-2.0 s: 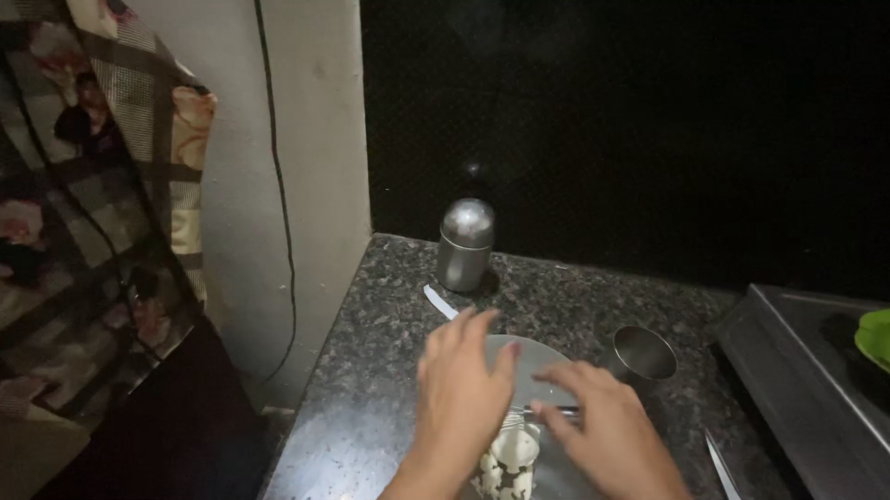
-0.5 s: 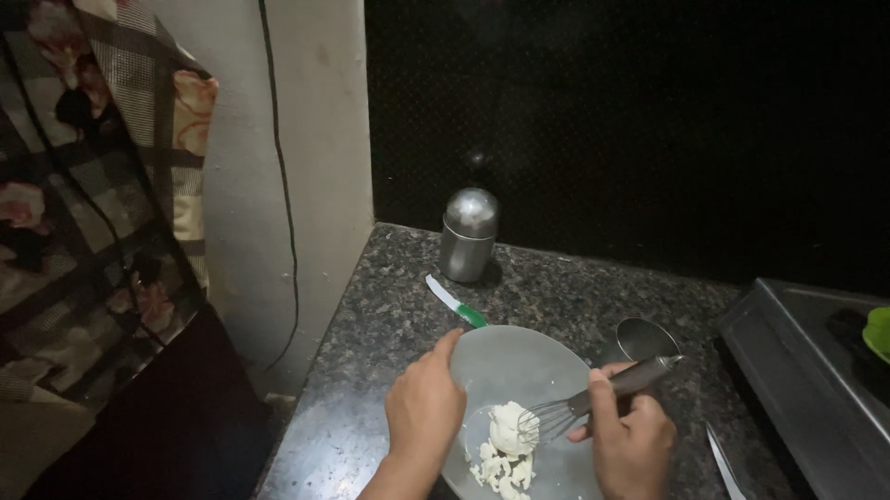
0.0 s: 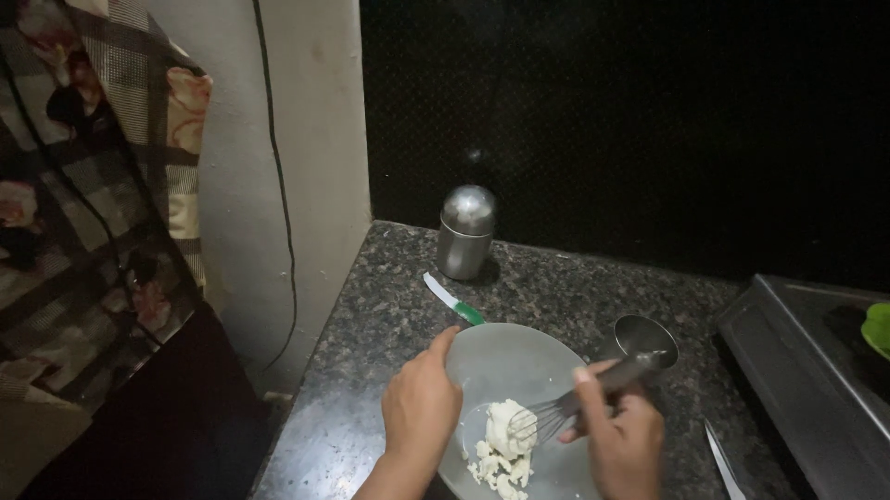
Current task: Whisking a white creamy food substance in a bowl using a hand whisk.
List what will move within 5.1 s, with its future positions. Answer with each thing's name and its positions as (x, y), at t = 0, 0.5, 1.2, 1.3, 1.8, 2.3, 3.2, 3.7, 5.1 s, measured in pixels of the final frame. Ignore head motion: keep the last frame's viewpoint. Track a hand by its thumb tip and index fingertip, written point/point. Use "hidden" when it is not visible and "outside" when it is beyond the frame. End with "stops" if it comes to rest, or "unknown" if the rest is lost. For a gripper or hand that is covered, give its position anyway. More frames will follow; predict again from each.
metal hand whisk: (576, 399) (557, 390) (549, 394) (543, 397) (539, 398) (576, 388) (535, 414) (521, 409) (536, 393)
right hand: (573, 376)/(566, 389) (555, 374)/(553, 381) (544, 372)/(552, 385) (530, 385)/(542, 382) (536, 387)/(537, 390) (584, 371)/(579, 372) (522, 402)/(528, 401) (515, 412)/(517, 401) (530, 389)/(535, 388)

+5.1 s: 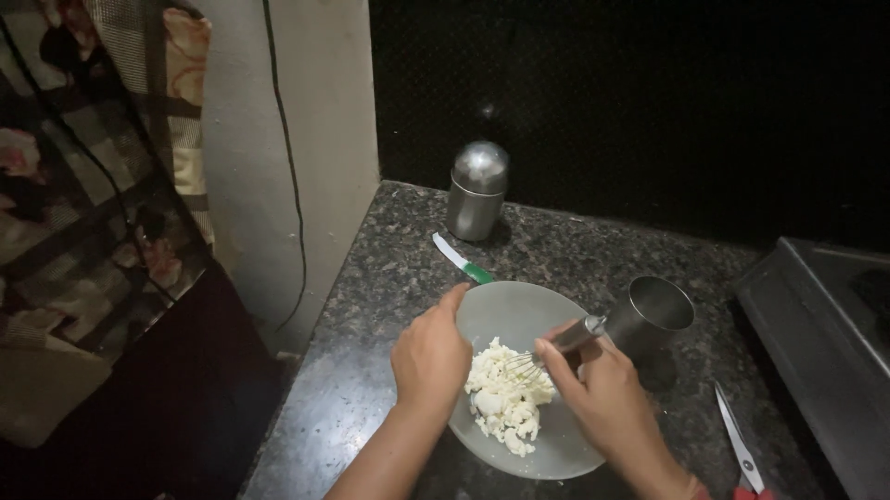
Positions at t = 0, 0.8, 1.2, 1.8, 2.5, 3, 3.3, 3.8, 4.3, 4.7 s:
metal hand whisk: (551, 349) (567, 348) (584, 345) (553, 355) (530, 369) (538, 351) (559, 392) (543, 340) (597, 367) (539, 376)
right hand: (544, 345)/(549, 346) (569, 334)/(566, 338) (585, 330)/(582, 333) (560, 344)/(550, 330) (521, 365)/(514, 360) (542, 351)/(530, 342) (560, 383)/(549, 385) (547, 332)/(534, 329) (593, 352)/(589, 364) (543, 357)/(531, 360)

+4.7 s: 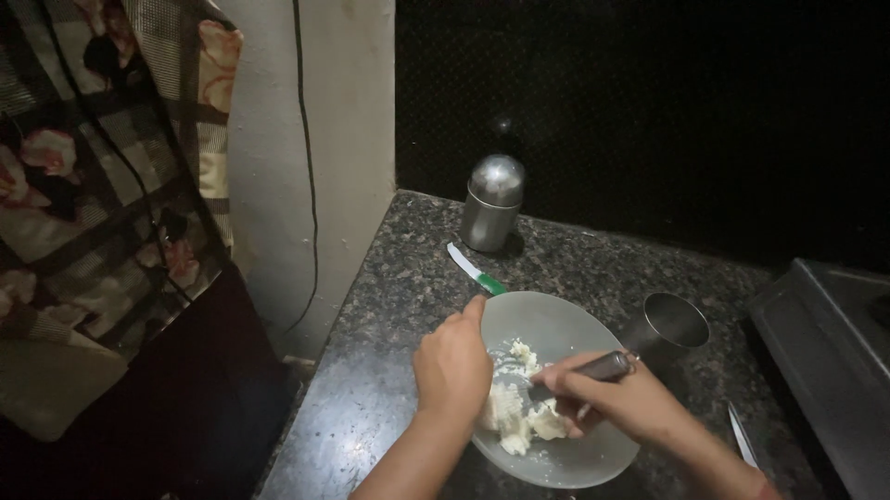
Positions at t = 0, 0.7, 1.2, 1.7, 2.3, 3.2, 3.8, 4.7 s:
metal hand whisk: (553, 389) (558, 354) (613, 360) (596, 372) (598, 373) (587, 387) (543, 398) (566, 417)
right hand: (559, 370)/(545, 372) (562, 343)/(549, 342) (618, 349)/(604, 353) (597, 352)/(591, 367) (598, 369)/(597, 379) (593, 388)/(586, 370) (533, 395)/(527, 382) (571, 404)/(560, 407)

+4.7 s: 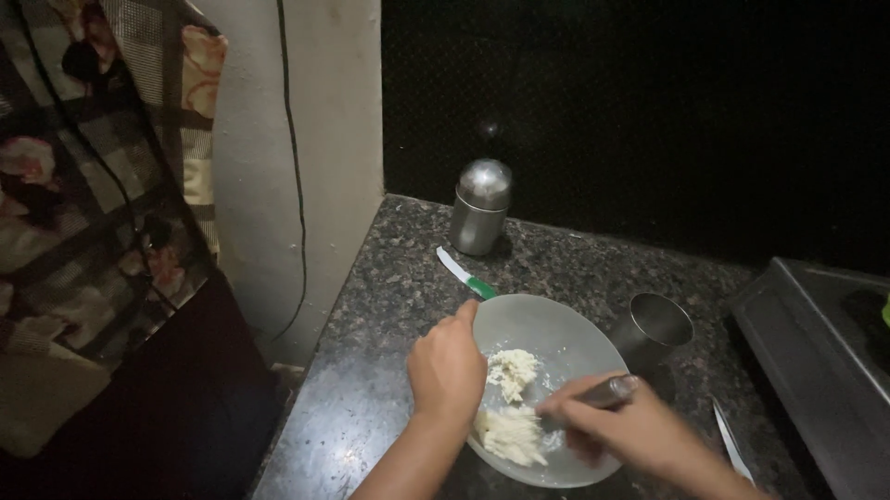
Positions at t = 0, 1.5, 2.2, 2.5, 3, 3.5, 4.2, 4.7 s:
metal hand whisk: (556, 414) (552, 360) (540, 405) (593, 362) (578, 361) (578, 387) (572, 399) (607, 390)
left hand: (457, 339)/(470, 303) (467, 348)/(481, 309) (473, 350)/(480, 307) (467, 344)/(483, 308) stops
right hand: (561, 401)/(550, 405) (553, 362)/(543, 359) (531, 386)/(519, 395) (591, 356)/(584, 365) (577, 358)/(570, 357) (592, 390)/(586, 384) (575, 413)/(572, 387) (625, 429)/(615, 396)

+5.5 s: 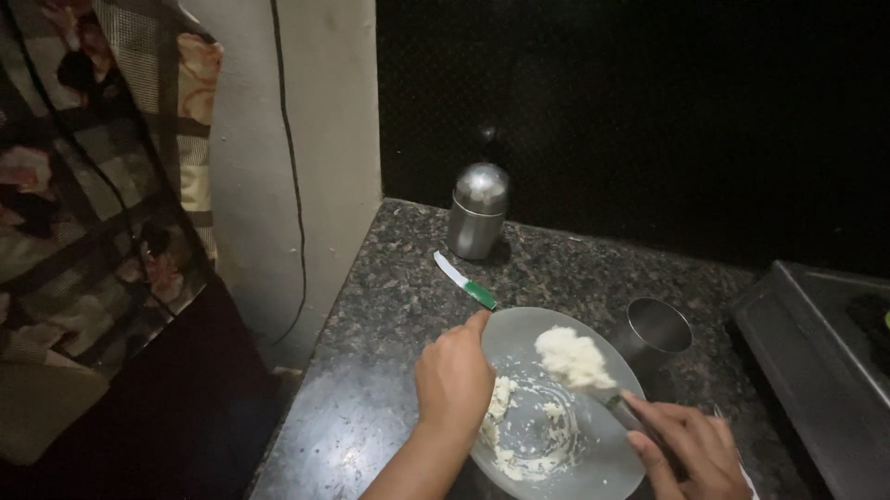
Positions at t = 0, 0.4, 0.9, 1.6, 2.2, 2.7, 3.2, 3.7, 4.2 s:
metal hand whisk: (617, 404) (614, 414) (552, 451) (600, 445) (603, 405) (590, 392) (573, 389) (547, 411) (562, 456)
right hand: (635, 445)/(625, 412) (630, 440)/(624, 401) (563, 463)/(552, 437) (615, 468)/(604, 451) (627, 456)/(595, 428) (617, 417)/(583, 405) (600, 417)/(578, 404) (585, 427)/(551, 409) (586, 463)/(560, 451)

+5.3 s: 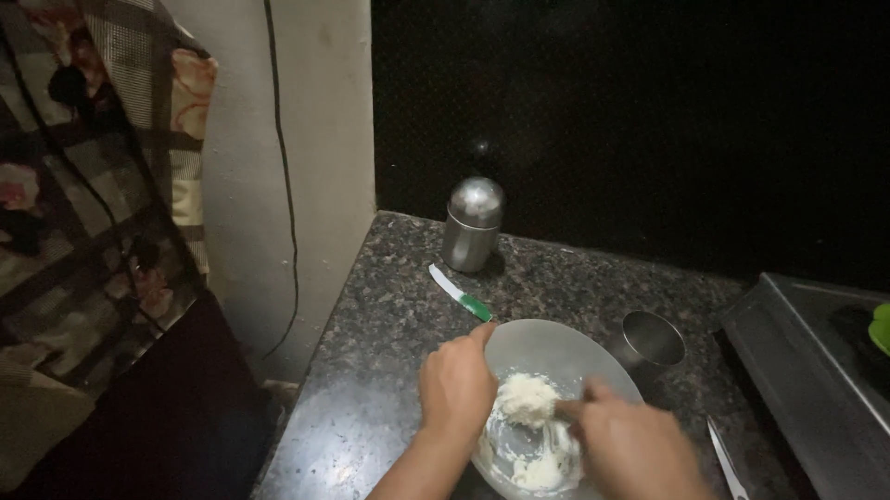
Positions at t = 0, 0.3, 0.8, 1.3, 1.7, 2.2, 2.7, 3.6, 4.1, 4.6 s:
metal hand whisk: (570, 411) (618, 428) (579, 411) (574, 407) (624, 431) (615, 430) (628, 425) (621, 449) (625, 461) (546, 408)
right hand: (608, 435)/(583, 421) (639, 476)/(619, 456) (599, 449)/(581, 426) (604, 434)/(567, 417) (631, 460)/(610, 437) (618, 464)/(607, 443) (646, 462)/(617, 443) (635, 473)/(621, 450) (617, 489)/(602, 472) (576, 436)/(546, 395)

